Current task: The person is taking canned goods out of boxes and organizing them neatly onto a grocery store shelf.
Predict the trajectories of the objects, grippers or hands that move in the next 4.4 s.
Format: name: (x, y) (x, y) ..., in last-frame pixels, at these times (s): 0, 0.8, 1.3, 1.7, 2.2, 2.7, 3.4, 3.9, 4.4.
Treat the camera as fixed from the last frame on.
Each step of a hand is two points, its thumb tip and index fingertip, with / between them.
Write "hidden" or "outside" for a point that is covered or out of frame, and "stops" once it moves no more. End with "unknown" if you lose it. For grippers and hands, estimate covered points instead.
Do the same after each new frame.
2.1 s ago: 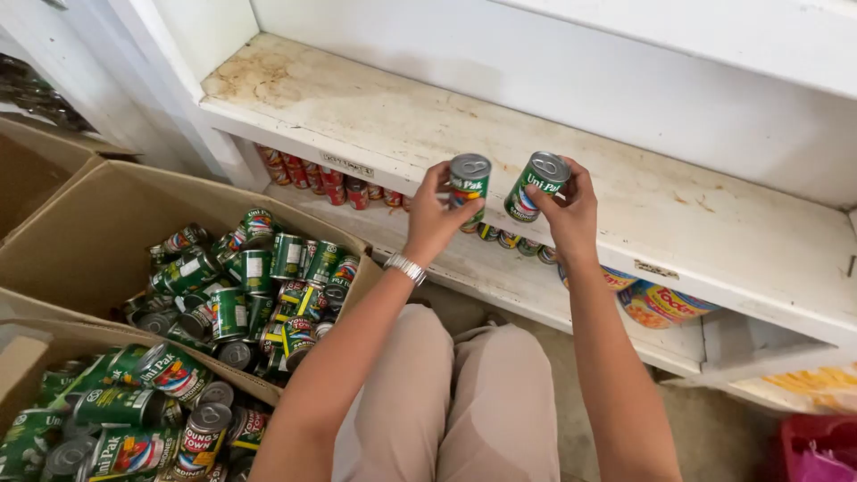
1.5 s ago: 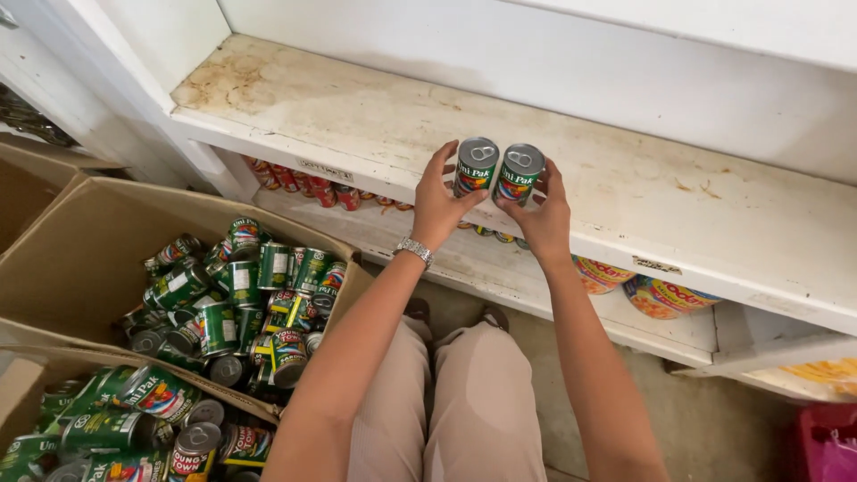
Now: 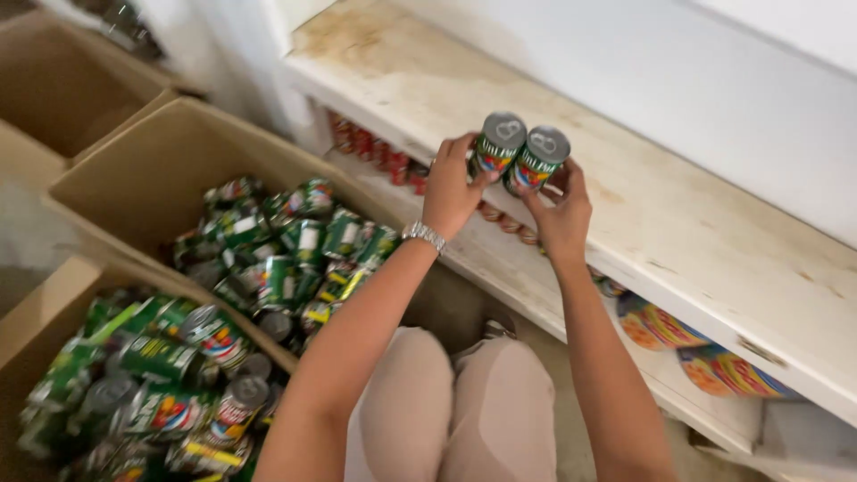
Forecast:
green Uni-Pak sardine can: (497, 145) (364, 55) (307, 7) (300, 11) (297, 1) (274, 12) stops
green Uni-Pak sardine can: (537, 161) (396, 75) (347, 39) (338, 35) (321, 23) (304, 26) stops
green Uni-Pak sardine can: hidden hidden hidden hidden hidden hidden hidden (276, 208) (308, 106)
green Uni-Pak sardine can: hidden hidden hidden hidden hidden hidden (323, 218) (343, 133) (385, 117)
left hand: (492, 173)/(477, 134) (376, 90)/(352, 57) (328, 41)/outside (302, 30)/outside (301, 24)/outside (307, 167)/(296, 145) (289, 272)/(250, 248) (272, 217)/(252, 202) (321, 124)/(322, 128)
right hand: (519, 189)/(558, 158) (400, 110)/(426, 77) (357, 77)/(380, 41) (345, 71)/(368, 37) (328, 59)/(352, 23) (313, 127)/(313, 112) (321, 235)/(335, 200) (348, 128)/(344, 120) (391, 127)/(409, 107)

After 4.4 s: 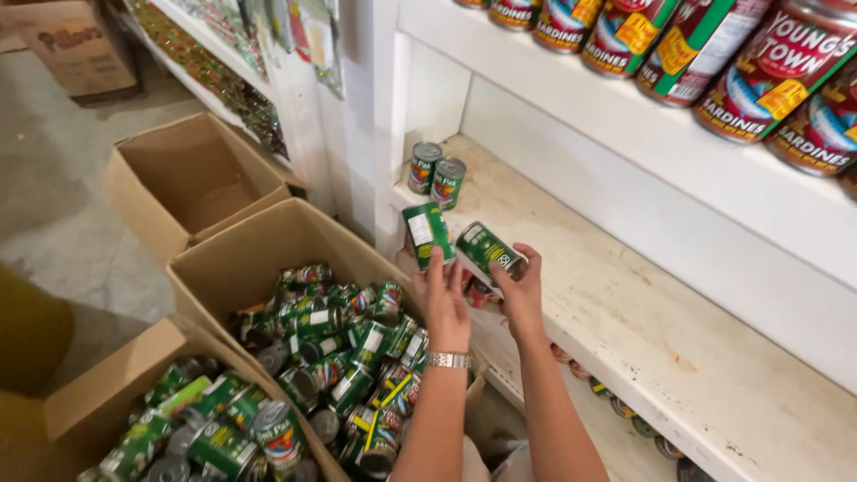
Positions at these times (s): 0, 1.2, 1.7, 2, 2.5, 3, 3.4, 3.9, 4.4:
green Uni-Pak sardine can: (446, 183) (446, 183) (446, 183) (446, 183) (446, 183) (446, 183) (448, 166) (454, 170) (454, 170)
green Uni-Pak sardine can: (427, 234) (472, 224) (473, 206) (477, 215) (476, 208) (475, 189) (479, 188) (479, 185) (478, 180)
green Uni-Pak sardine can: (490, 253) (528, 257) (525, 253) (522, 251) (501, 226) (496, 209) (503, 205) stops
left hand: (436, 254)/(433, 254) (470, 247)/(459, 212) (474, 234)/(494, 221) (464, 207)/(478, 203) (476, 225)/(441, 162) (466, 212)/(426, 151) (453, 190)/(439, 167) (471, 209)/(457, 182) (471, 209)/(460, 179)
right hand: (496, 265)/(513, 247) (515, 267)/(544, 249) (511, 266)/(543, 247) (508, 269)/(540, 246) (489, 246)/(518, 219) (485, 233)/(512, 209) (493, 227)/(516, 205) (499, 221)/(530, 190) (500, 220)/(528, 190)

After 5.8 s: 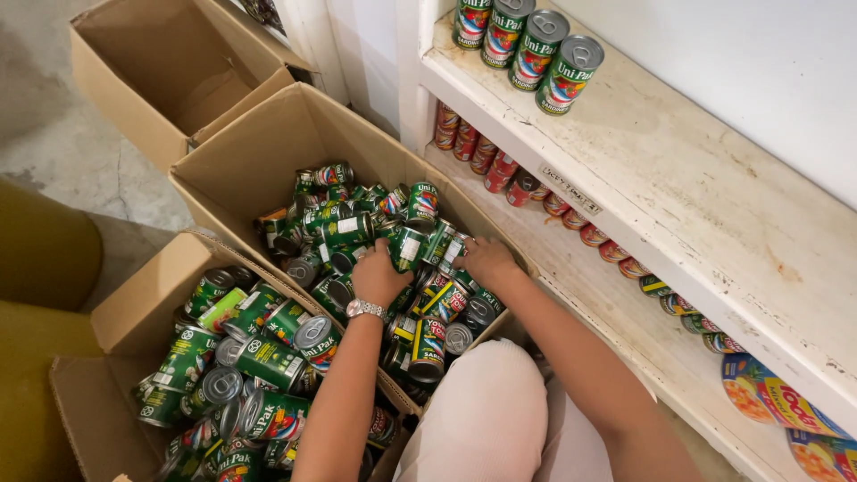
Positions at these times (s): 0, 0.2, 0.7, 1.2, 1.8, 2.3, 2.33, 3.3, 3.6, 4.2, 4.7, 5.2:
green Uni-Pak sardine can: (455, 253) (455, 253) (455, 253) (455, 253) (452, 255) (466, 252) (470, 248) (565, 143) (610, 106) (605, 98) (609, 92) (624, 82)
green Uni-Pak sardine can: (406, 249) (406, 249) (406, 249) (404, 249) (409, 227) (417, 215) (413, 221) (435, 183) (460, 179) (486, 178) (567, 151) (653, 125)
left hand: (410, 277)/(385, 243) (414, 279)/(387, 247) (412, 274)/(382, 241) (413, 271)/(382, 252) (417, 249)/(396, 215) (395, 216)/(399, 192) (387, 220)/(397, 197) (408, 176)/(436, 172) (449, 183)/(458, 179) (472, 189)/(477, 174) (545, 180)/(537, 141) (622, 123)/(640, 85)
right hand: (472, 268)/(459, 268) (472, 270)/(459, 270) (468, 278)/(450, 277) (470, 286)/(445, 280) (462, 279)/(448, 272) (480, 267)/(464, 244) (480, 265)/(465, 238) (575, 156)/(548, 140) (567, 127)/(638, 99) (571, 128)/(646, 90) (548, 189)/(576, 142) (619, 154)/(663, 135)

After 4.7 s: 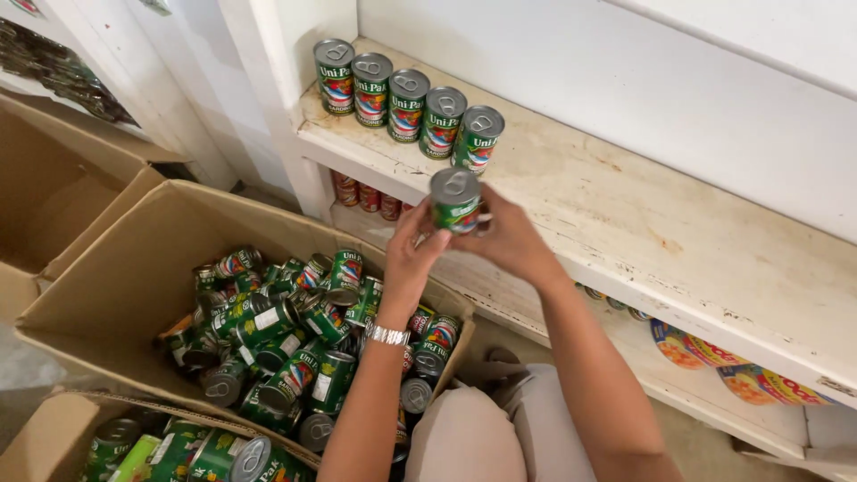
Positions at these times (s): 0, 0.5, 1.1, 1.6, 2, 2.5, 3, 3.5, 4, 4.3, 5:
green Uni-Pak sardine can: (475, 141) (489, 125) (490, 132) (469, 142) stops
green Uni-Pak sardine can: (455, 201) (527, 154) (523, 151) (507, 157) stops
green Uni-Pak sardine can: (345, 274) (345, 274) (345, 274) (338, 275) (332, 276) (343, 265) (382, 251) (574, 178) (543, 176) stops
green Uni-Pak sardine can: hidden hidden hidden hidden hidden hidden hidden (360, 297) (351, 297) (345, 289) (466, 237)
left hand: (443, 232)/(427, 193) (498, 162)/(501, 128) (477, 141)/(489, 124) (391, 191)/(387, 163) (336, 305)/(319, 288) (344, 277)/(321, 270) (347, 283)/(354, 265) (370, 324)/(343, 310) (366, 307)/(341, 288) (360, 296)/(343, 266) (451, 244)/(446, 198)
right hand: (447, 242)/(462, 188) (506, 185)/(538, 159) (506, 178)/(541, 150) (526, 167)/(570, 131) (382, 283)/(374, 271) (379, 296)/(378, 277) (374, 271)/(384, 249) (554, 191)/(604, 170) (533, 194)/(573, 161) (531, 193)/(568, 158) (488, 263)/(470, 224)

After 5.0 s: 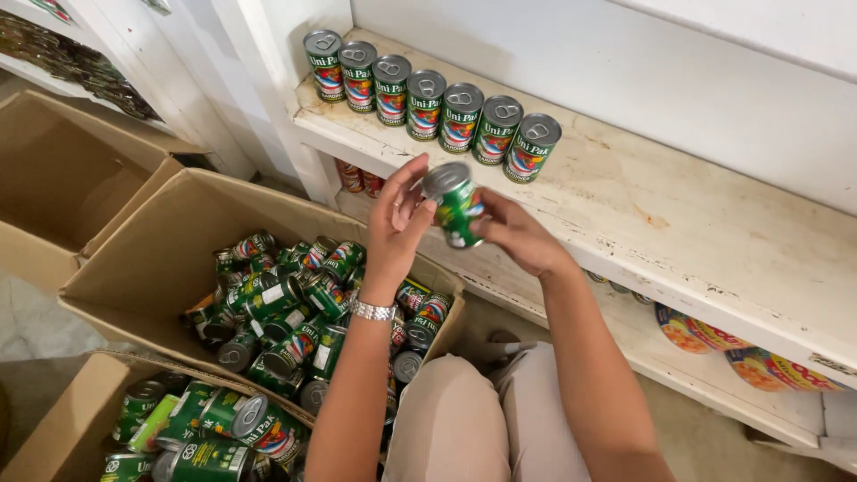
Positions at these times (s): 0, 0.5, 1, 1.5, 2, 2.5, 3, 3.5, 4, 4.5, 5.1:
green Uni-Pak sardine can: (455, 205) (577, 165) (578, 163) (567, 161) stops
green Uni-Pak sardine can: (343, 260) (343, 260) (343, 260) (343, 260) (343, 260) (332, 258) (449, 189) (618, 174) (605, 171) stops
green Uni-Pak sardine can: hidden hidden hidden hidden hidden hidden hidden (342, 254) (326, 236) (466, 222) (665, 186)
left hand: (435, 208)/(430, 165) (450, 251)/(442, 232) (397, 262)/(387, 245) (398, 306)/(371, 296) (340, 291)/(309, 273) (340, 252)/(299, 251) (397, 228)/(365, 198) (351, 267)/(320, 247) (340, 238)/(299, 226) (480, 234)/(462, 183) (589, 193)/(577, 158)
right hand: (475, 228)/(461, 194) (556, 184)/(594, 168) (554, 183)/(597, 167) (498, 210)/(509, 179) (428, 241)/(416, 221) (411, 272)/(410, 238) (454, 208)/(471, 166) (621, 174)/(655, 154) (599, 175)/(636, 147) (477, 260)/(483, 184) (643, 191)/(701, 181)

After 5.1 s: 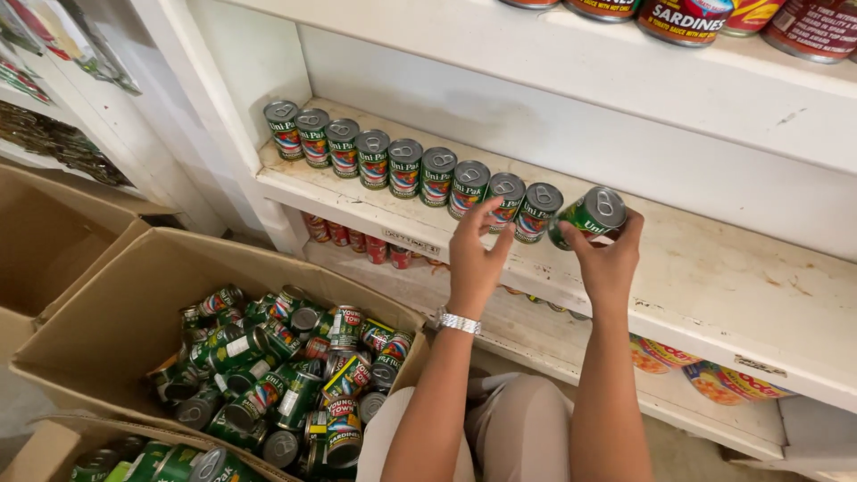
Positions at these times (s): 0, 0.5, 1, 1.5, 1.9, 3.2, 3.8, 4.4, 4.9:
green Uni-Pak sardine can: (315, 138) (315, 138) (315, 138) (315, 138) (315, 138) (312, 124) (301, 109) (287, 90) (287, 90)
green Uni-Pak sardine can: (344, 147) (344, 147) (344, 147) (344, 147) (344, 147) hidden hidden (330, 102) (330, 102)
green Uni-Pak sardine can: (374, 158) (374, 158) (374, 158) (374, 158) (374, 158) (374, 158) (374, 158) (363, 152) (381, 138)
green Uni-Pak sardine can: (404, 167) (404, 167) (404, 167) (404, 167) (404, 167) (404, 167) (404, 167) (387, 167) (409, 152)
green Uni-Pak sardine can: (587, 218) (573, 230) (583, 227) (568, 221) (550, 217) stops
left hand: (514, 228)/(500, 199) (508, 234)/(500, 203) (501, 229)/(483, 194) (467, 207)/(452, 182) (304, 187)/(279, 164) (314, 126)/(312, 109) unknown
right hand: (562, 224)/(609, 212) (548, 251)/(607, 207) (553, 248)/(613, 207) (560, 221)/(577, 205) (360, 240)/(344, 222) (348, 121)/(345, 117) unknown

